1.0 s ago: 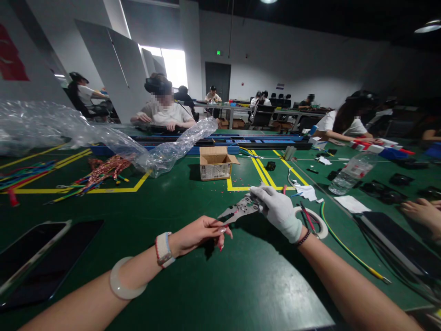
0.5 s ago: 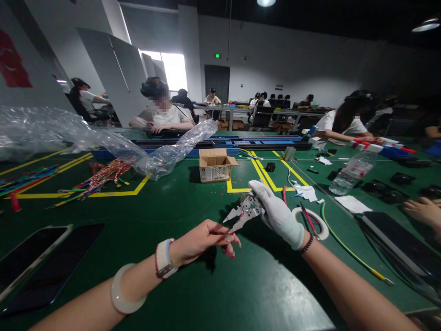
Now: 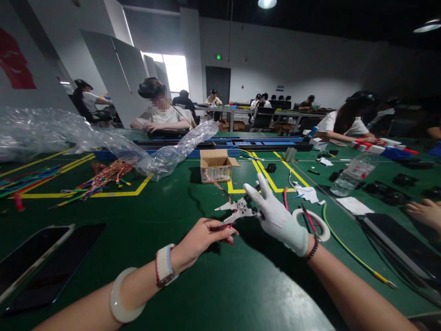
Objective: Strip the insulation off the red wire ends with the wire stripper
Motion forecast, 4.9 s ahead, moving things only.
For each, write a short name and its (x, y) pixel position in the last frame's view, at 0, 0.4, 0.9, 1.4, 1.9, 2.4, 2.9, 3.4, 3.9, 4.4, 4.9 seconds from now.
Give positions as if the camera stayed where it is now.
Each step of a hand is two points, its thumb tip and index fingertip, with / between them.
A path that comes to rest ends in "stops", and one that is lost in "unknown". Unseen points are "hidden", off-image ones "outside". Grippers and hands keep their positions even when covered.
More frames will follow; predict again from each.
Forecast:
metal wire stripper: (243, 209) (240, 210) (235, 209) (235, 210) (235, 210) (232, 211) (233, 216) stops
red wire with bare copper end: (231, 210) (227, 210) (226, 218) (225, 218) (226, 214) (226, 214) (227, 216) (226, 215) (225, 217) (226, 219) (228, 222)
right hand: (266, 211)/(246, 186) (262, 212)/(241, 193) (253, 215)/(237, 196) (246, 215)/(241, 196) (251, 216)/(238, 194) (247, 217)/(232, 197) (237, 226)/(228, 200) (236, 217)/(229, 205) (233, 219)/(229, 211) (236, 219)/(231, 213) (240, 216)/(232, 211)

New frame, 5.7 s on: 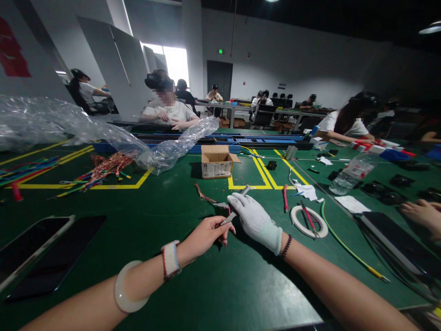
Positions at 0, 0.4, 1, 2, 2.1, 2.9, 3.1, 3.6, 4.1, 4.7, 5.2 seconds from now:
metal wire stripper: (234, 210) (234, 211) (238, 210) (238, 209) (238, 209) (242, 208) (243, 207) (241, 205) (240, 206) (237, 208) (235, 209)
left hand: (235, 224)/(234, 233) (234, 224)/(235, 232) (235, 225)/(236, 233) (231, 220)/(233, 226) (231, 221)/(234, 226) (232, 221)/(239, 221) (235, 223)/(239, 223) (236, 225)/(238, 226) stops
right hand: (237, 214)/(227, 199) (234, 215)/(228, 204) (245, 219)/(235, 198) (247, 216)/(239, 200) (247, 217)/(239, 197) (252, 212)/(244, 195) (251, 212)/(243, 193) (248, 210)/(241, 189) (252, 210)/(242, 188) (253, 218)/(241, 188) (248, 220)/(236, 193)

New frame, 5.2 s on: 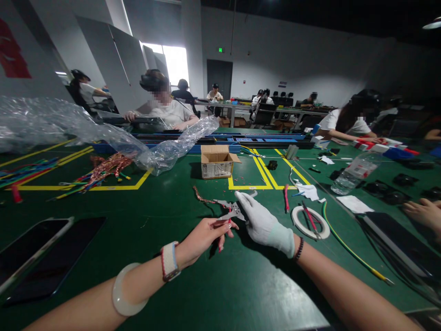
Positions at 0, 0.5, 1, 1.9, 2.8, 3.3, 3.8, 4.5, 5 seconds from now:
metal wire stripper: (236, 210) (235, 211) (235, 212) (233, 209) (267, 181) (252, 193) (262, 188) (246, 193) (272, 180)
red wire with bare copper end: (230, 211) (228, 216) (228, 221) (230, 214) (228, 210) stops
right hand: (248, 221)/(236, 194) (249, 213)/(239, 199) (249, 212)/(241, 202) (249, 218)/(233, 198) (264, 188)/(263, 196) (251, 201)/(248, 208) (259, 195)/(260, 202) (248, 213)/(245, 199) (260, 193)/(264, 195)

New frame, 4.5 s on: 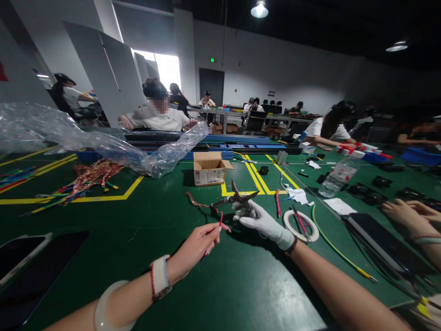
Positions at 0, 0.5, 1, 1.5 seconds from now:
metal wire stripper: (238, 200) (264, 186) (254, 196) (262, 194)
right hand: (241, 219)/(238, 206) (252, 199)/(256, 201) (245, 208)/(251, 215) (248, 208)/(244, 205)

